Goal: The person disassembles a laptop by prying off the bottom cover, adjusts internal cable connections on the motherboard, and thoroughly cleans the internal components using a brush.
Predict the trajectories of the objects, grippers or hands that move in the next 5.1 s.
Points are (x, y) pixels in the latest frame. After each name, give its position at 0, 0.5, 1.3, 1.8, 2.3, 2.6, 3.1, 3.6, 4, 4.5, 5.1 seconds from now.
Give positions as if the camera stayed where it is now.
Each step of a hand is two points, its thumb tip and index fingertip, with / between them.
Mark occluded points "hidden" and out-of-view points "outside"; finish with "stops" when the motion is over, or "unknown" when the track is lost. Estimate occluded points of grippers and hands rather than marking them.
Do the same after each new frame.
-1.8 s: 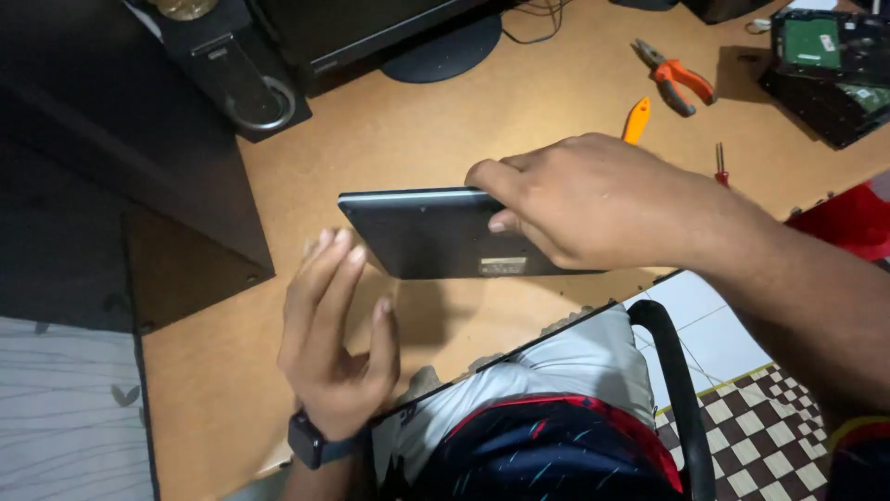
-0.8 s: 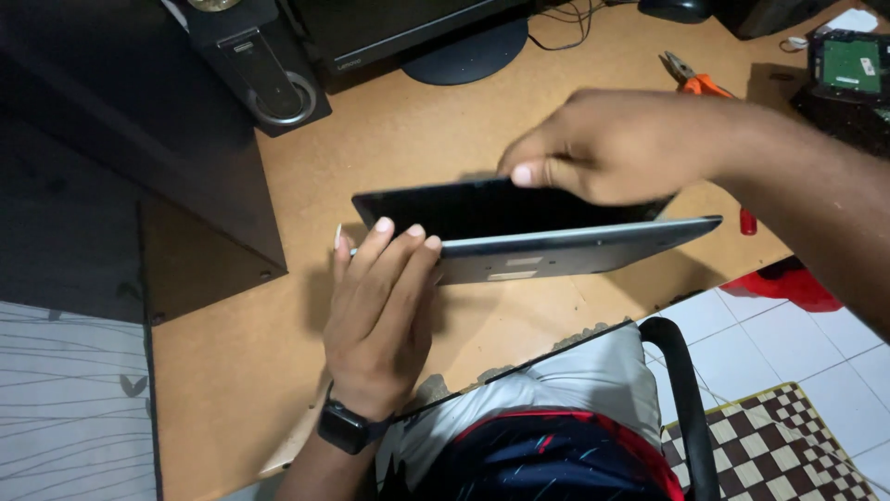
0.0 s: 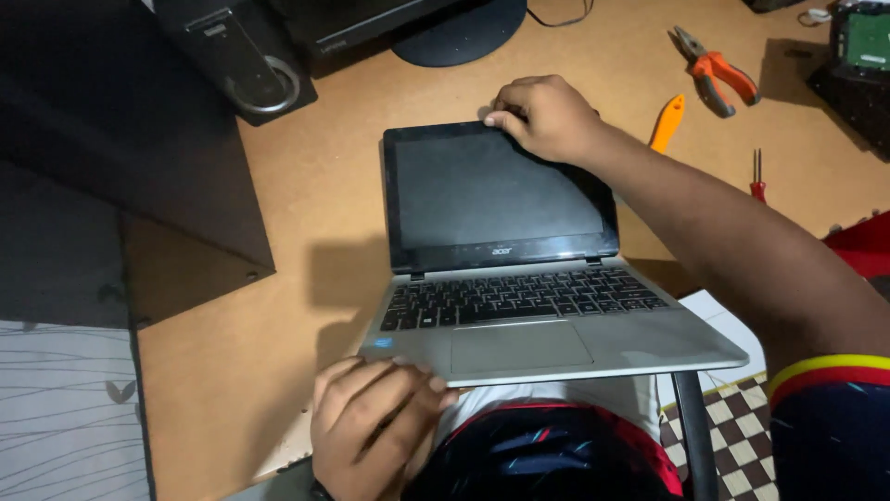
small Acer laptop: (508, 262) (510, 243) (551, 212) (555, 205) (550, 203) (550, 201) (548, 202) (546, 200) (548, 202) (547, 206) (511, 188)
black laptop bottom cover: hidden hidden (549, 239) (554, 234) (551, 231) (551, 231) (552, 232) (553, 231) (555, 231) (551, 238) (646, 218)
left hand: (452, 393)/(442, 387) (418, 319)/(437, 306) (425, 205)/(449, 194) (448, 212)/(444, 215) (445, 209)/(442, 218) (452, 212)/(437, 218) (457, 219)/(443, 220) (453, 217)/(448, 219) (457, 219)/(452, 221) (453, 224)/(465, 203) (456, 221)/(479, 195)
right hand: (488, 118)/(496, 115) (628, 75)/(623, 75) (705, 190)/(699, 174) (783, 232)/(797, 228) (777, 248)/(781, 249) (786, 240)/(786, 241) (820, 250)/(772, 240) (787, 254)/(768, 254) (803, 233)/(774, 240) (828, 225)/(747, 218) (528, 233)/(496, 221)

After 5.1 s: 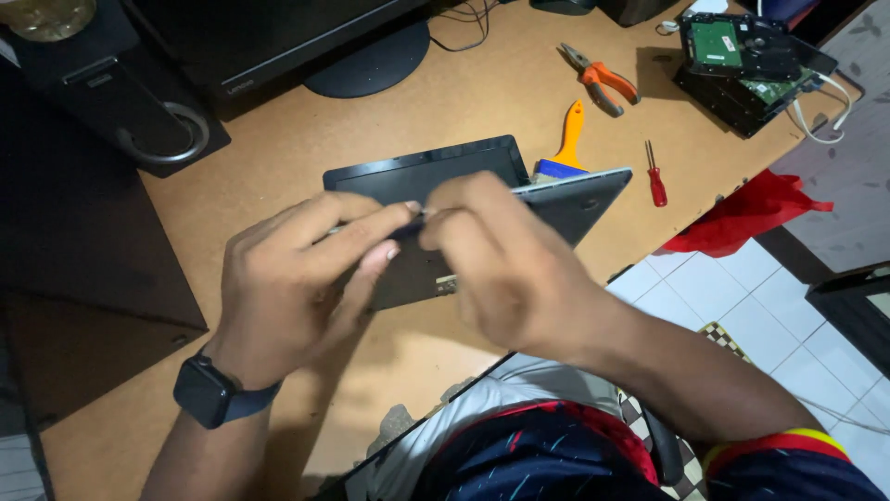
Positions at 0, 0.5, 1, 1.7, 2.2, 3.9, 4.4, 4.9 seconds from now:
small Acer laptop: (438, 202) (472, 205) (420, 206) (441, 231) (438, 229) (427, 219) (437, 226) (443, 234)
black laptop bottom cover: (563, 212) (508, 240) (401, 271) (454, 305) (480, 326) (679, 356) (657, 254) (629, 128)
left hand: (389, 241)/(408, 213) (309, 253)/(316, 224) (347, 249)/(363, 239) (319, 258)/(352, 230) (297, 217)/(344, 195) (318, 178)/(332, 179) (342, 210)/(335, 190) (341, 203)/(340, 202)
right hand: (461, 242)/(429, 235) (323, 248)/(327, 278) (415, 261)/(411, 228) (464, 308)/(473, 297) (521, 343)/(486, 339) (771, 408)/(745, 370) unknown

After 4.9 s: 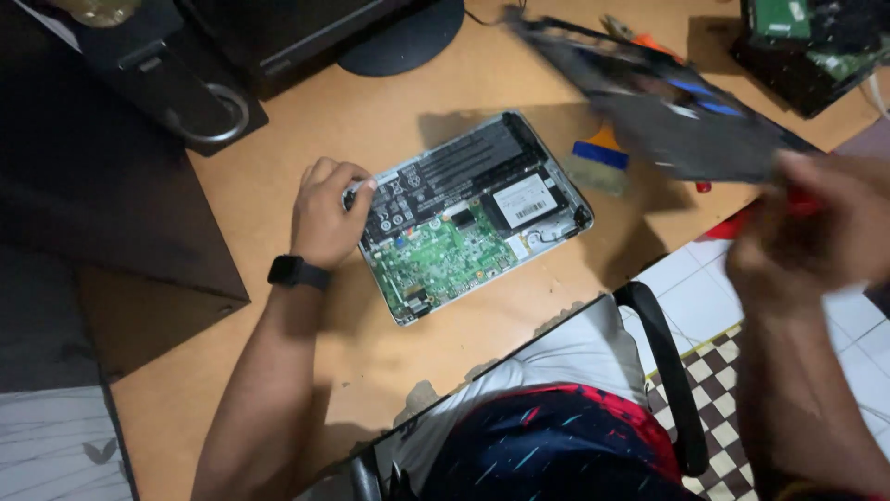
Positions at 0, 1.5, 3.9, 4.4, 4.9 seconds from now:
small Acer laptop: (469, 216) (452, 211) stops
black laptop bottom cover: (667, 109) (566, 64) hidden hidden hidden
right hand: (778, 174)/(787, 170) (557, 188)/(566, 192) (508, 239)/(520, 238) (512, 244)/(527, 238) (525, 238)/(534, 233)

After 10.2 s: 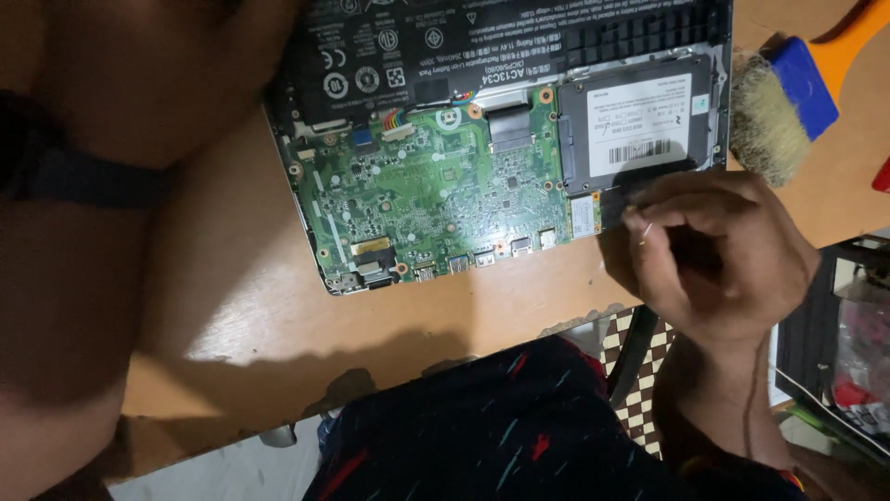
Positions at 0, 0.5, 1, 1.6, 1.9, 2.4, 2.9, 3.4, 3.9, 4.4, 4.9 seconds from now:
thin antenna cable with gold connector: (644, 231) (634, 229) (624, 216) (612, 204) (612, 203) (609, 201) (608, 201) (614, 202) (617, 203) (610, 197) (608, 197)
right hand: (632, 208)/(654, 217) (631, 210)/(635, 209) (630, 200)/(642, 208) (621, 207)/(629, 195) (621, 204)/(627, 191) (618, 194)/(625, 193) (616, 191)/(627, 194) (622, 194)/(631, 197) (627, 201)/(633, 201) (618, 191)/(634, 203) (616, 190)/(634, 205)

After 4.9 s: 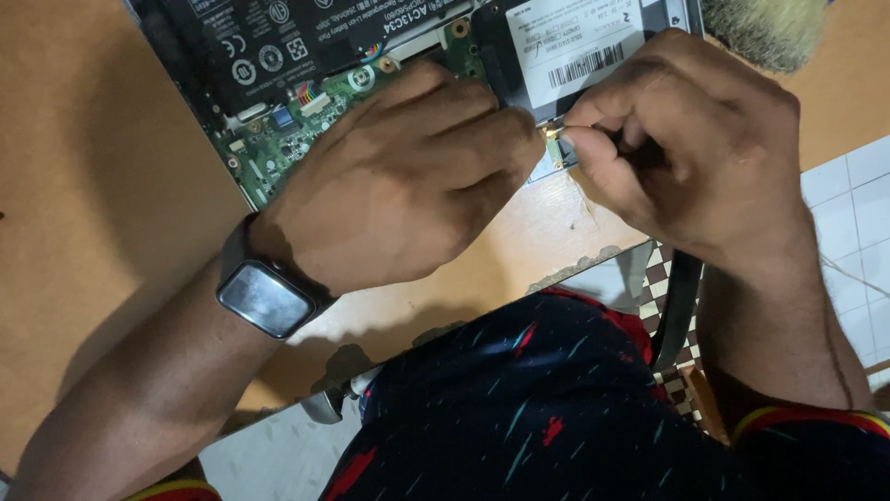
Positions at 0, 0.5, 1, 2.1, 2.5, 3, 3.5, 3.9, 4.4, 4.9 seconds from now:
left hand: (509, 137)/(489, 172) (517, 139)/(500, 163) (518, 136)/(506, 161) (506, 142)/(506, 163) (512, 156)/(532, 144) (516, 147)/(526, 146) (533, 169)/(504, 187) (524, 163)/(529, 163) (524, 160)/(534, 158) (519, 161)/(544, 158)
right hand: (564, 121)/(591, 134) (570, 117)/(596, 131) (564, 128)/(590, 131) (567, 128)/(589, 136) (579, 136)/(584, 129) (577, 166)/(581, 147) (582, 146)/(591, 136) stops

